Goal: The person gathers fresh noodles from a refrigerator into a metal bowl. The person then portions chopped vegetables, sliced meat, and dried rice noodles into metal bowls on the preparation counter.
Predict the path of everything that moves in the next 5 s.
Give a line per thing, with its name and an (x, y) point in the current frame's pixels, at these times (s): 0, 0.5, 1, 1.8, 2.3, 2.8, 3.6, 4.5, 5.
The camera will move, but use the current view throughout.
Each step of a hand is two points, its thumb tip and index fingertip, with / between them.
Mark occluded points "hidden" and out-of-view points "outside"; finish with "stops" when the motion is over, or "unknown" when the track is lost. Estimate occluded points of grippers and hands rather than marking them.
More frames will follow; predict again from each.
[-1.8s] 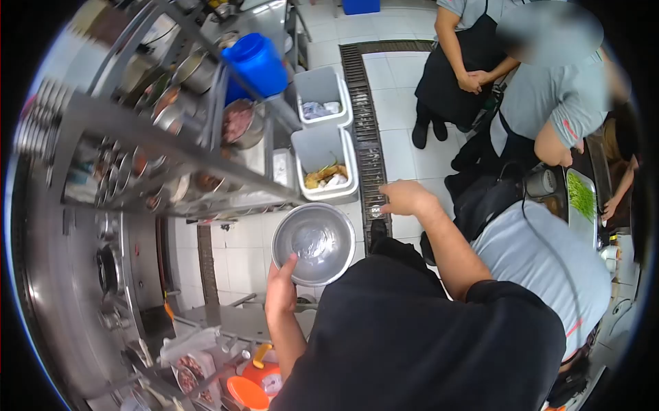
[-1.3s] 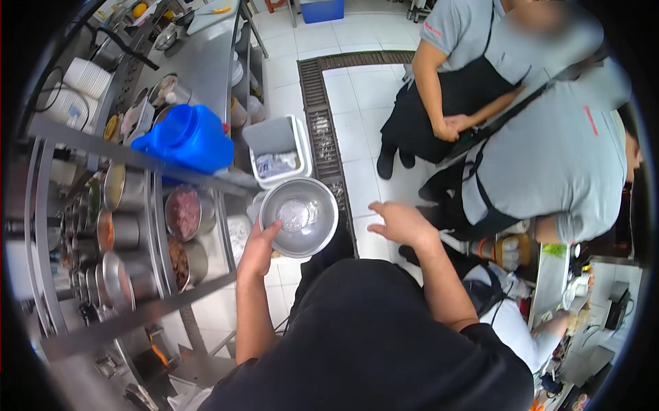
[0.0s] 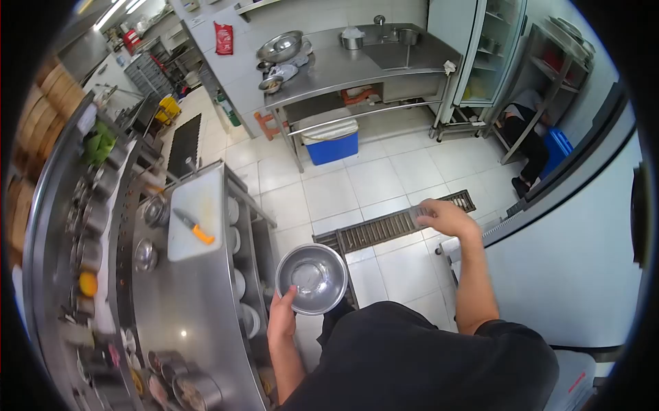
medium steel mixing bowl: (311, 278) (332, 141) (428, 98) (495, 83) (523, 93) (533, 103) (547, 118) (550, 135) (552, 144)
glass refrigerator door: (546, 177) (546, 177) (546, 177) (603, 150) (583, 168) (561, 139) (514, 93) (557, 118) (557, 118)
left hand: (292, 287)/(291, 278) (317, 133)/(320, 133) (421, 82)/(420, 87) (493, 70)/(493, 76) (522, 81)/(522, 87) unknown
right hand: (422, 220)/(425, 207) (552, 103)/(562, 102) (583, 85)/(589, 88) (606, 94)/(609, 95) (612, 123)/(617, 126) unknown

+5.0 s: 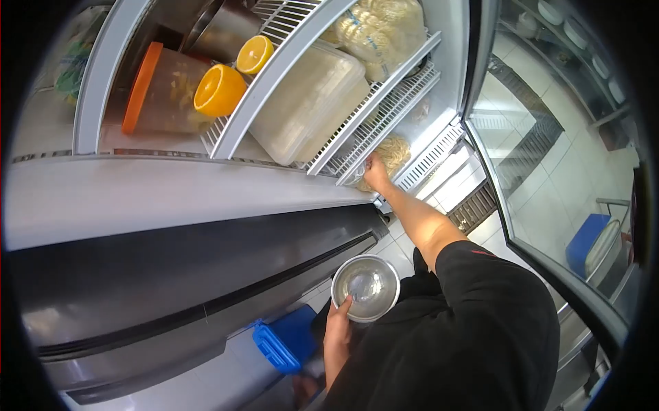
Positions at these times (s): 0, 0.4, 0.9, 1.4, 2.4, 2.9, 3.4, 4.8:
medium steel mixing bowl: (366, 288) (371, 300) (391, 301) (540, 337) hidden hidden hidden hidden
small clear plastic noodle bag: (364, 180) (358, 192) (453, 314) hidden hidden hidden hidden hidden
left hand: (350, 297)/(347, 289) (355, 307)/(353, 297) (377, 312)/(380, 294) (553, 331)/(549, 319) unknown
right hand: (364, 163)/(367, 152) (360, 186)/(362, 177) (449, 270)/(449, 271) (553, 395)/(556, 389) unknown

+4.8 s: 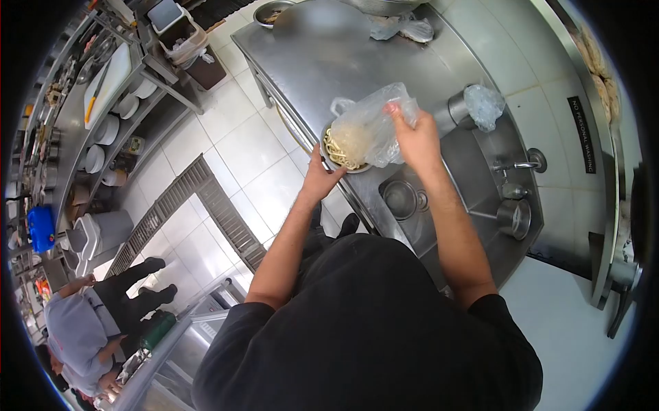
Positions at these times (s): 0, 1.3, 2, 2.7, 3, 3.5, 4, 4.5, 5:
medium steel mixing bowl: (347, 147) (354, 142) (350, 144) (311, 351) (294, 383) (294, 394) (289, 395) (283, 403) (279, 406)
small clear plastic noodle bag: (369, 126) (517, 94) (487, 108) (490, 309) hidden hidden hidden hidden hidden
large clear bag of yellow noodles: (228, 378) (228, 378) (228, 378) (228, 378) (228, 378) (233, 378) (235, 387) (241, 384) (245, 388)
left hand: (343, 168)/(318, 144) (331, 160)/(318, 135) (334, 162)/(327, 164) (313, 361)/(313, 357) (306, 388)/(305, 385) (302, 401)/(300, 400) (300, 406)/(298, 404) (295, 410)/(293, 408) outside/(291, 409)
right hand: (390, 107)/(391, 108) (550, 103)/(546, 105) (489, 103)/(495, 101) (322, 345)/(315, 335) (280, 393)/(273, 386) (225, 388)/(221, 384) (236, 402)/(231, 398) (227, 400)/(221, 399) (229, 409)/(223, 408)

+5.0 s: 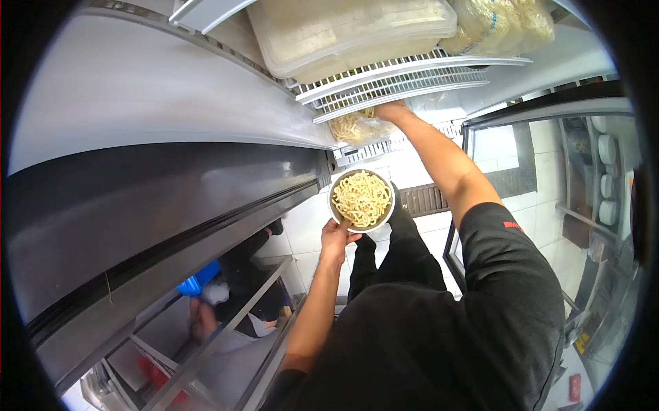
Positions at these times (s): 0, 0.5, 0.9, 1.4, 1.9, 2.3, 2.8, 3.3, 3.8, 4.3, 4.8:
medium steel mixing bowl: (361, 199) (363, 196) (362, 150) (368, 161) (358, 163) (357, 161) (369, 155) (379, 150) (371, 142) stops
large clear bag of yellow noodles: (358, 125) (348, 136) (357, 121) stops
left hand: (348, 217)/(350, 217) (352, 210)/(353, 210) (360, 164)/(360, 161) (365, 175)/(366, 170) (353, 179)/(353, 175) (351, 173)/(351, 169) (361, 167)/(362, 164) (371, 162)/(372, 160) (365, 160)/(365, 156) stops
right hand: (369, 95)/(369, 83) (360, 121)/(360, 114) (365, 131)/(366, 123) (373, 171)/(374, 165) (356, 141)/(369, 135) (344, 132)/(364, 123) (357, 132)/(360, 124) (368, 122)/(371, 120) (378, 160)/(376, 150) (358, 131)/(371, 124) (363, 124)/(366, 123)

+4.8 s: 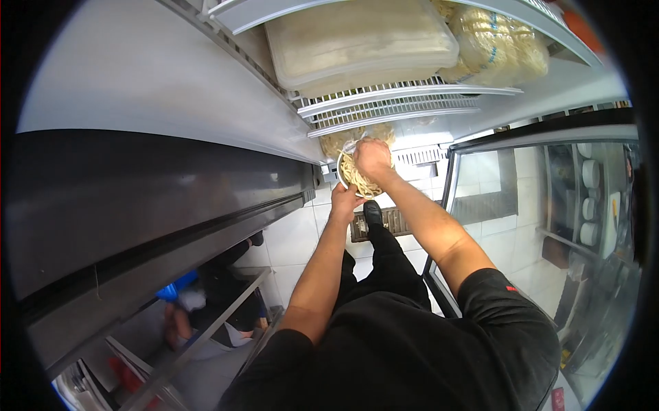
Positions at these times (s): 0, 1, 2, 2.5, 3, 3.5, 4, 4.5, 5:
medium steel mixing bowl: (364, 172) (376, 307) (486, 294) (540, 201) (549, 120) (544, 56) (525, 2) outside outside
glass refrigerator door: (541, 226) (541, 246) (476, 2) outside hidden hidden hidden hidden hidden
left hand: (356, 184)/(356, 182) (360, 308)/(362, 305) (483, 295)/(484, 290) (534, 202)/(532, 200) (548, 125)/(543, 122) (542, 56)/(541, 57) (523, 1)/(522, 3) outside outside
right hand: (358, 151)/(361, 149) (465, 359)/(477, 350) (524, 311)/(534, 294) (514, 287)/(512, 292) (554, 200)/(553, 202) (560, 93)/(559, 95) (540, 35)/(538, 35) unknown

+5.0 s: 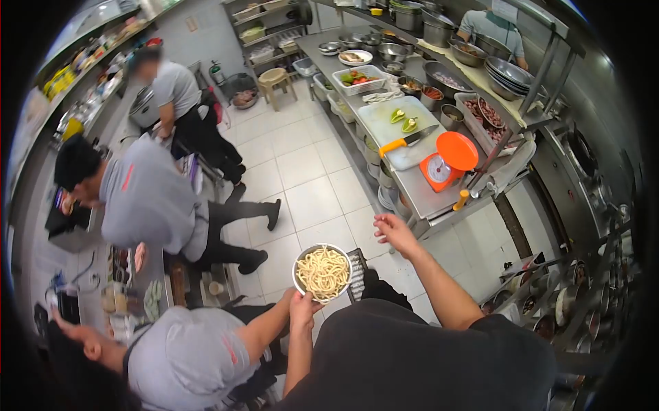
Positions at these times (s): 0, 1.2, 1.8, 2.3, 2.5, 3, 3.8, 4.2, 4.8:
medium steel mixing bowl: (322, 272) (269, 92) (287, 45) (330, 28) (342, 27) stops
small steel bowl of sliced meat: (409, 85) (391, 63) (400, 61) (354, 31) (340, 25) (347, 29) (354, 31) stops
empty steel bowl: hidden (328, 57) (328, 57) (328, 57) (328, 57) (328, 57) (328, 57) (332, 49) (324, 32)
left hand: (313, 291)/(314, 286) (259, 96)/(261, 96) (278, 47)/(280, 48) (322, 27)/(323, 29) (334, 26)/(335, 27) (333, 20)/(336, 23) (331, 36)/(330, 38) (325, 38)/(324, 39) (314, 26)/(316, 28)
right hand: (378, 223)/(375, 219) (397, 70)/(396, 71) (403, 66)/(404, 71) (354, 32)/(361, 36) (341, 25)/(345, 29) (347, 29)/(348, 30) (327, 44)/(333, 45) (327, 41)/(332, 41) (327, 42)/(334, 47)

